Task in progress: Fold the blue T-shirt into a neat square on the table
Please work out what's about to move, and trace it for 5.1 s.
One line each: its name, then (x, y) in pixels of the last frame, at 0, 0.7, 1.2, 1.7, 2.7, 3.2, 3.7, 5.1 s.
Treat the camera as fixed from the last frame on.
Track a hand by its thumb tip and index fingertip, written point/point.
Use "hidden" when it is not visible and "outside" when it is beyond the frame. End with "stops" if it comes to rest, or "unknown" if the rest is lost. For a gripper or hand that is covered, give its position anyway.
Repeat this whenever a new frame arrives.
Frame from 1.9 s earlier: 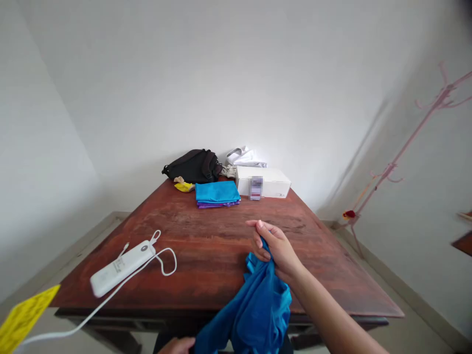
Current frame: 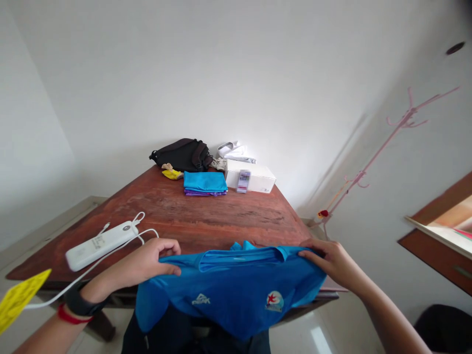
blue T-shirt with chest logos: (236, 290) (232, 287) (249, 300) (270, 317) (230, 270) stops
left hand: (181, 270)/(177, 265) (151, 245)/(154, 242) unknown
right hand: (300, 251)/(297, 253) (313, 269)/(309, 266) unknown

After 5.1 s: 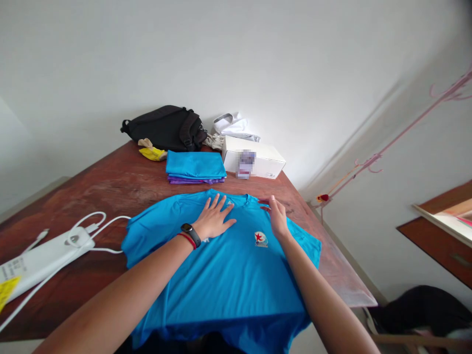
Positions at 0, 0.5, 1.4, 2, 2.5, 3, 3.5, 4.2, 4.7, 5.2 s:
right hand: (271, 196)/(260, 201) (244, 225)/(256, 243) (247, 231)/(259, 246) (252, 225)/(252, 243) (252, 227)/(248, 240) (252, 222)/(253, 237) (263, 200)/(257, 211) (255, 207)/(251, 218) (254, 208)/(250, 218) (252, 210)/(249, 219)

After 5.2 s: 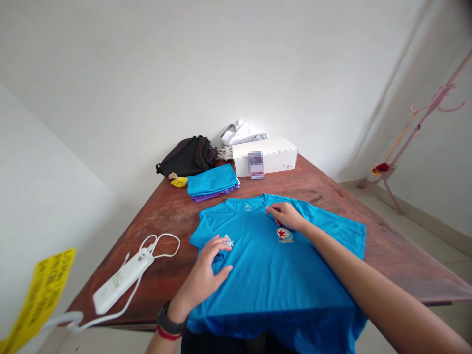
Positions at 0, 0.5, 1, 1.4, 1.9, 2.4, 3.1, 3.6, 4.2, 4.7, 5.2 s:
blue T-shirt with chest logos: (271, 272) (268, 273) (265, 274) (264, 269) (263, 265) (263, 265) (264, 267) (265, 268) (265, 265) (264, 270) (264, 272)
left hand: (227, 263)/(230, 251) (189, 243)/(201, 224) (204, 219)/(210, 221) (214, 219)/(215, 208) (215, 219)/(217, 211) (219, 222)/(225, 213) (221, 228)/(224, 223) (214, 256)/(209, 244) (187, 271)/(197, 264) (193, 272)/(191, 275) (228, 260)/(231, 221)
right hand: (266, 208)/(268, 217) (266, 208)/(268, 218) (265, 208)/(267, 218) (264, 208)/(267, 218) (263, 209)/(266, 219) (262, 211)/(267, 220) (261, 214)/(267, 221) (244, 232)/(240, 223) (235, 223)/(230, 225) (240, 225)/(233, 228) (242, 223)/(234, 226)

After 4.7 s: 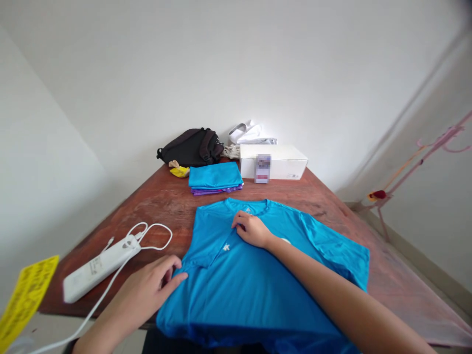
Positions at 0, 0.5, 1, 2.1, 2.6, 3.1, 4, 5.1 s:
blue T-shirt with chest logos: (254, 278) (256, 276) (259, 276) (259, 275) (248, 275) (244, 275) (245, 275) (251, 277)
left hand: (184, 271)/(180, 273) (223, 263)/(231, 221) (220, 257)/(219, 240) (241, 227)/(236, 229) (234, 225)/(234, 227) (235, 229)/(240, 223) (237, 239)/(240, 218) (238, 236)/(240, 216)
right hand: (240, 227)/(232, 229) (242, 225)/(233, 227) (233, 224)/(233, 220) (236, 215)/(236, 220) (237, 212)/(238, 222) (232, 222)/(237, 220) (236, 217)/(235, 217) (351, 247)/(361, 248)

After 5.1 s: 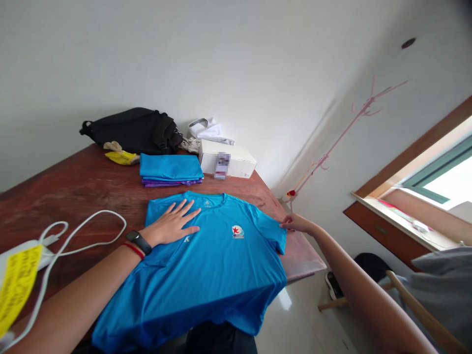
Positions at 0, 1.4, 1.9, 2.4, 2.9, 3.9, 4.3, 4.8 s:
left hand: (197, 229)/(200, 210) (199, 224)/(202, 211) (198, 220)/(198, 213) (192, 215)/(193, 212) (196, 217)/(192, 218) (201, 228)/(205, 210) stops
right hand: (278, 227)/(283, 227) (243, 195)/(242, 200) (249, 205)/(248, 203) (240, 211)/(237, 210) (230, 216)/(228, 213) (222, 228)/(217, 210) unknown

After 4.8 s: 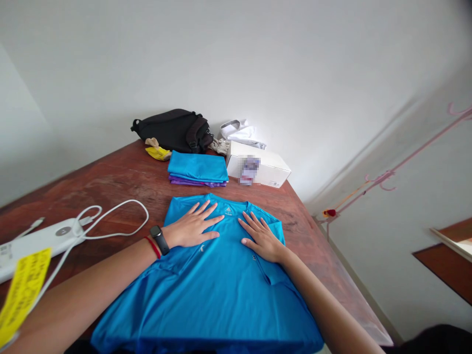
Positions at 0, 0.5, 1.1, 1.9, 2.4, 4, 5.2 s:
blue T-shirt with chest logos: (219, 277) (217, 279) (216, 279) (218, 291) (222, 301) (213, 287) (213, 285)
right hand: (241, 241)/(238, 219) (241, 243)/(237, 220) (243, 243)/(238, 220) outside outside outside unknown

